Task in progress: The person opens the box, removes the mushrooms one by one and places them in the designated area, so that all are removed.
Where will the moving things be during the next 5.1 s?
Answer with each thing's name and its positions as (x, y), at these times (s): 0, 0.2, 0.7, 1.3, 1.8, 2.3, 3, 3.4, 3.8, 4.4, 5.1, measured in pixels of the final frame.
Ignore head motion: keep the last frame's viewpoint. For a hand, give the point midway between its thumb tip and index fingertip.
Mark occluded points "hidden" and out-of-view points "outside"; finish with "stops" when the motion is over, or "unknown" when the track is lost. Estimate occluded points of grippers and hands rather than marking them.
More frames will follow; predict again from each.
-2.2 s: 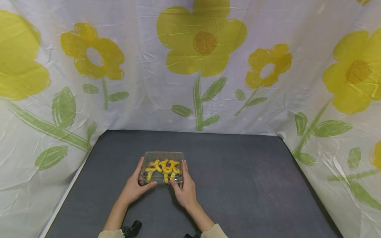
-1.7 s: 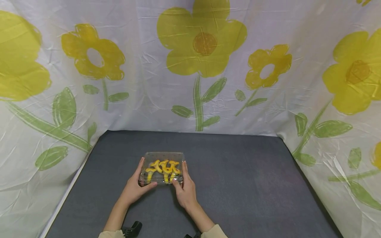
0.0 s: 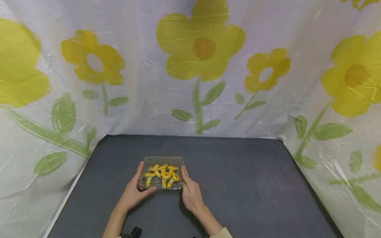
right hand: (180, 173) (180, 174) (172, 178) (175, 177) (175, 177) (175, 177) (176, 177) (175, 176) (176, 176) (176, 176) (178, 174)

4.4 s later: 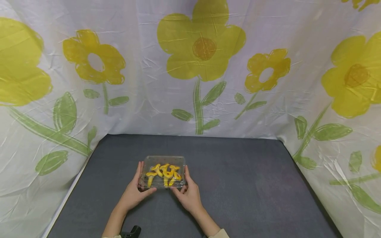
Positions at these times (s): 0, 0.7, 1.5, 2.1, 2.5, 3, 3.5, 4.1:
right hand: (176, 175) (178, 173) (177, 178) (178, 177) (178, 177) (179, 170) (180, 157) (181, 144)

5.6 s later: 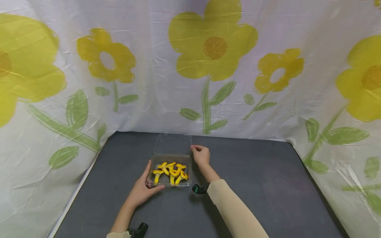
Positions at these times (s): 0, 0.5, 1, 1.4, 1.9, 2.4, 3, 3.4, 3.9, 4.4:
right hand: (188, 146) (189, 147) (190, 146) (188, 153) (182, 169) (178, 173) (178, 174) (178, 174) (181, 176) (180, 171)

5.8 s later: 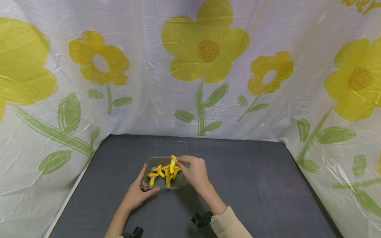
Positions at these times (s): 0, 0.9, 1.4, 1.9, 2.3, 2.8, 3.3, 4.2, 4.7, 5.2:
yellow chanterelle mushroom: (173, 163) (182, 158) (189, 156) (195, 155) (198, 155) (201, 157) (202, 158) (202, 162) (200, 163) (199, 165)
right hand: (172, 161) (182, 155) (189, 153) (195, 152) (198, 152) (200, 153) (201, 155) (201, 158) (199, 160) (198, 161)

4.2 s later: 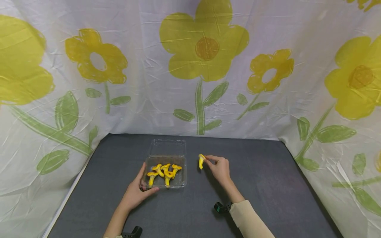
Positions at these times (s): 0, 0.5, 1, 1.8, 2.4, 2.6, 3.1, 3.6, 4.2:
yellow chanterelle mushroom: (201, 161) (199, 162) (198, 164) (198, 164) (193, 165) stops

